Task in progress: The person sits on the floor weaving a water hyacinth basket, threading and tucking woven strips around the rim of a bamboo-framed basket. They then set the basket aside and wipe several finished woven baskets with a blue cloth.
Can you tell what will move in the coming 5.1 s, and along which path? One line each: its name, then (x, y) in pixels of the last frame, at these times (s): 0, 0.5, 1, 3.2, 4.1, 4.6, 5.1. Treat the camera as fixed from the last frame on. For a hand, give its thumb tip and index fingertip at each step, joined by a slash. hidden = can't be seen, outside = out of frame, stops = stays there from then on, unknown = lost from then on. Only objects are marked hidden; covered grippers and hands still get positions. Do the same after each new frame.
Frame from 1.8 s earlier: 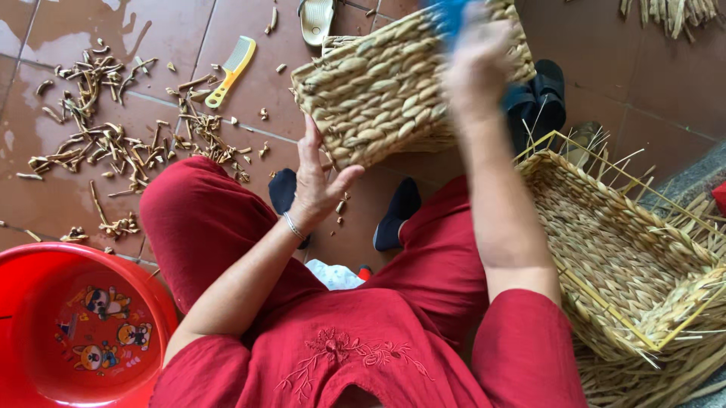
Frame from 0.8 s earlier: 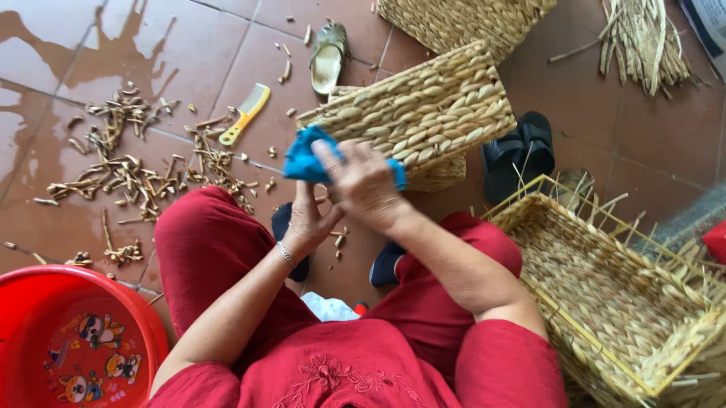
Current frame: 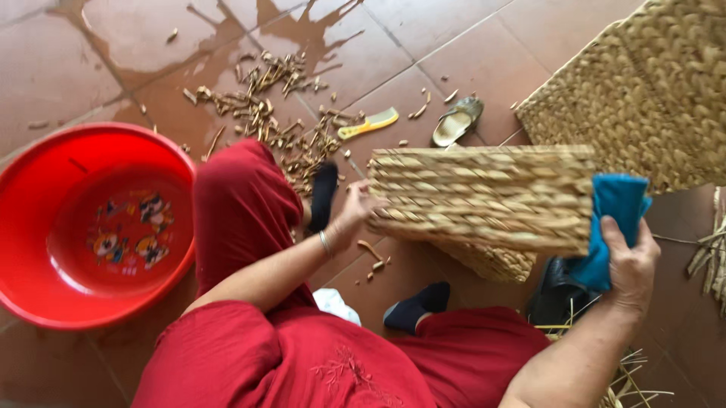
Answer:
woven water hyacinth basket: (481, 198) (392, 189) (369, 175) (390, 191) (381, 202) (348, 232) (322, 253)
blue cloth: (610, 221) (357, 206) (377, 162) (361, 199) (366, 198) (418, 203) (386, 221)
left hand: (386, 199)/(377, 176) (303, 188)/(321, 188) (346, 156)/(347, 155) (348, 176)/(349, 191) (329, 184)/(330, 199) (310, 206)/(319, 213) (323, 201)/(320, 215)
right hand: (605, 217)/(612, 206) (367, 225)/(362, 196) (396, 173)/(387, 149) (379, 226)/(375, 204) (388, 216)/(379, 190) (417, 203)/(414, 192) (386, 220)/(396, 202)

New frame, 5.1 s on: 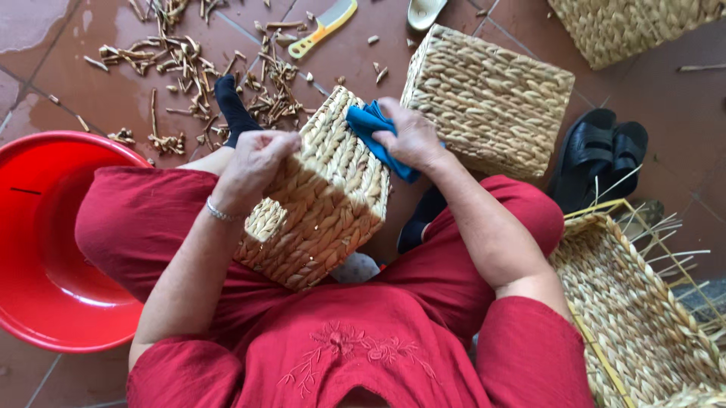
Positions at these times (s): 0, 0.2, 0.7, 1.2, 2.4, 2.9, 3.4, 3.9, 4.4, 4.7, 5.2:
woven water hyacinth basket: (315, 195) (336, 122) (359, 90) (367, 106) (349, 100) (356, 68) (353, 61) (348, 66) (347, 86) (352, 81) (357, 88)
blue cloth: (377, 134) (407, 87) (325, 157) (338, 136) (355, 95) (363, 53) (351, 31) (358, 33) (355, 72) (335, 172) (328, 141)
yellow comb: (323, 27) (323, 27) (323, 27) (323, 27) outside (21, 219) outside outside outside stops
left hand: (292, 137)/(296, 155) (284, 144)/(293, 147) (299, 140)/(312, 145) (317, 146)/(322, 163) outside (71, 234)/(76, 230) outside (139, 407)/outside (145, 202)/(132, 196) (307, 133)/(308, 128) (309, 139)/(313, 146)
right hand: (376, 132)/(382, 106) (400, 90)/(415, 64) (343, 174)/(330, 161) (369, 153)/(347, 142) (381, 117)/(358, 95) (378, 76)/(369, 57) (370, 55)/(360, 36) (373, 59)/(359, 35) (378, 96)/(361, 83) (361, 169)/(344, 167) (354, 151)/(333, 139)

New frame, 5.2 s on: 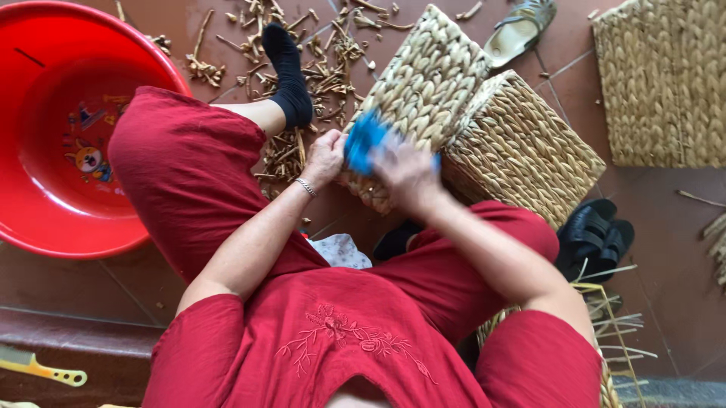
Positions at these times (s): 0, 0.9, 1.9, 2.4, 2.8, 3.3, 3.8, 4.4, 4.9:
woven water hyacinth basket: (414, 102) (405, 106) (398, 111) (400, 111) (392, 108) (422, 113) (382, 116) (349, 126) (385, 108)
blue cloth: (372, 143) (379, 114) (438, 46) (438, 51) (484, 48) (551, 42) (450, 109) (427, 72) (444, 47)
left hand: (349, 131)/(348, 139) (349, 111)/(349, 130) (350, 98)/(357, 118) (358, 103)/(363, 121) (362, 108)/(368, 88) (369, 96)/(376, 104) (349, 50)/(361, 73) (330, 78)/(335, 100) (357, 84)/(365, 98)
right hand: (392, 162)/(379, 144) (406, 133)/(392, 118) (442, 80)/(438, 58) (452, 76)/(441, 59) (475, 38)/(499, 21) (549, 39)/(555, 27) (456, 129)/(456, 104) (424, 89)/(429, 67) (439, 69)/(445, 43)

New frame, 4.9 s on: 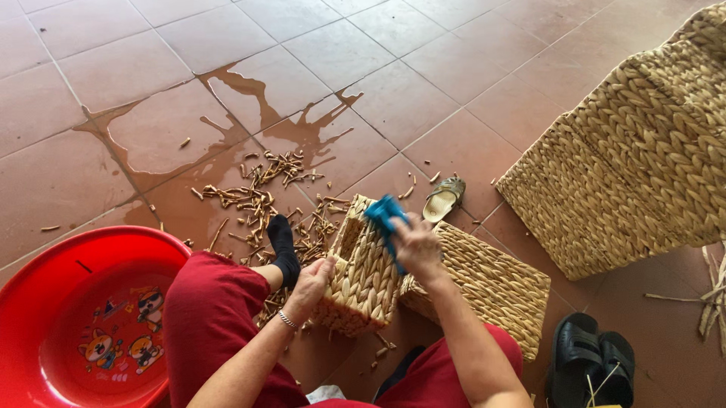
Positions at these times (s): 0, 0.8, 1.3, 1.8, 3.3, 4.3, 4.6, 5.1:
woven water hyacinth basket: (357, 269) (362, 268) (364, 276) (367, 254) (323, 333) (366, 291) (360, 299) (363, 301)
blue cloth: (388, 222) (388, 210) (381, 216) (330, 298) (360, 297) (332, 300) (398, 237) (356, 275)
left hand: (334, 255)/(342, 264) (322, 252)/(327, 275) (324, 265)/(325, 287) (314, 255)/(324, 271) (302, 272)/(304, 296) (305, 318)/(305, 334) (314, 313)/(317, 319) (310, 307)/(307, 328)
right hand: (389, 236)/(388, 220) (388, 229)/(388, 219) (392, 233)/(389, 226) (352, 309)/(340, 299) (378, 307)/(372, 291) (363, 317)/(343, 306) (407, 253)/(398, 243) (383, 295)/(370, 287)

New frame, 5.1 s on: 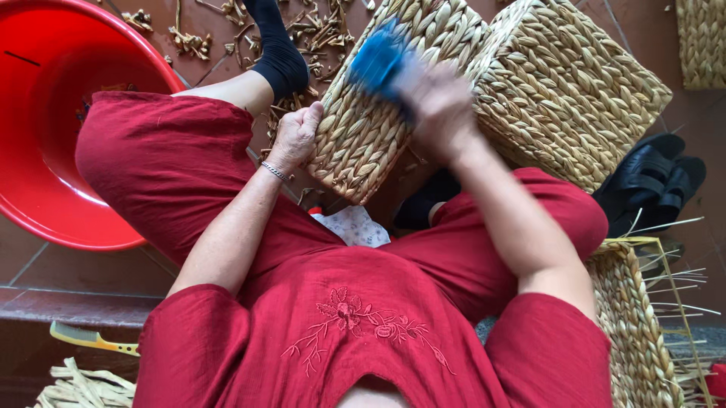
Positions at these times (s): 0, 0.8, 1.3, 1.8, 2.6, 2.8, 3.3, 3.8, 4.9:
woven water hyacinth basket: (391, 96) (374, 101) (389, 74) (385, 72) (367, 45) (328, 61) (300, 45) (326, 13) (315, 10)
blue cloth: (382, 62) (428, 26) (333, 139) outside outside (401, 13) (418, 19) (284, 31) outside
left hand: (320, 104)/(320, 129) (313, 98)/(322, 116) (304, 97)/(306, 112) (338, 162)/(292, 128) (271, 42)/(278, 58) outside/(236, 5) (233, 54)/(189, 23) (277, 64)/outside (318, 126)/(243, 29)
right hand: (420, 95)/(402, 83) (445, 53)/(434, 35) (371, 151)/(355, 146) (508, 2)/outside outside (409, 50)/(410, 16) (411, 36)/(416, 9) (329, 65)/(311, 36) (405, 17)/outside

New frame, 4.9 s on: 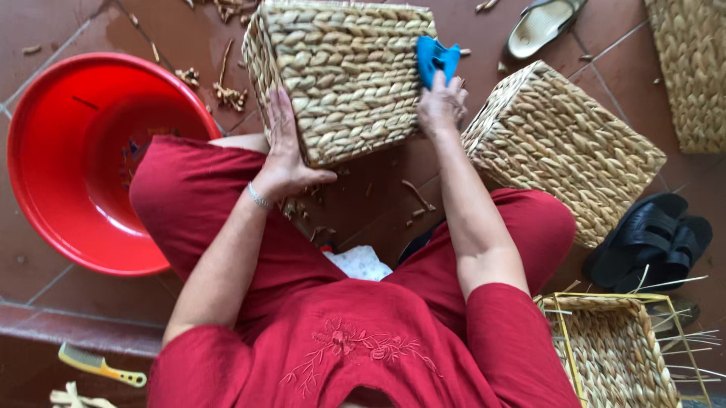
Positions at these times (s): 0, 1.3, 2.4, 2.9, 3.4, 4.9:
woven water hyacinth basket: (343, 79) (346, 90) (338, 93) (339, 90) (333, 99) (329, 92)
blue cloth: (436, 61) (389, 92) (441, 104) (503, 107) (513, 177) (513, 177)
left hand: (338, 174)/(281, 93) (336, 160)/(279, 90) (358, 155)/(362, 148) (354, 140)/(352, 142) (309, 126)/(312, 127) (333, 117)/(333, 116)
right hand: (420, 85)/(430, 65) (404, 121)/(395, 96) (421, 127)/(438, 106) (481, 119)/(502, 104) (442, 180)/(457, 169) (448, 313)/(464, 317)

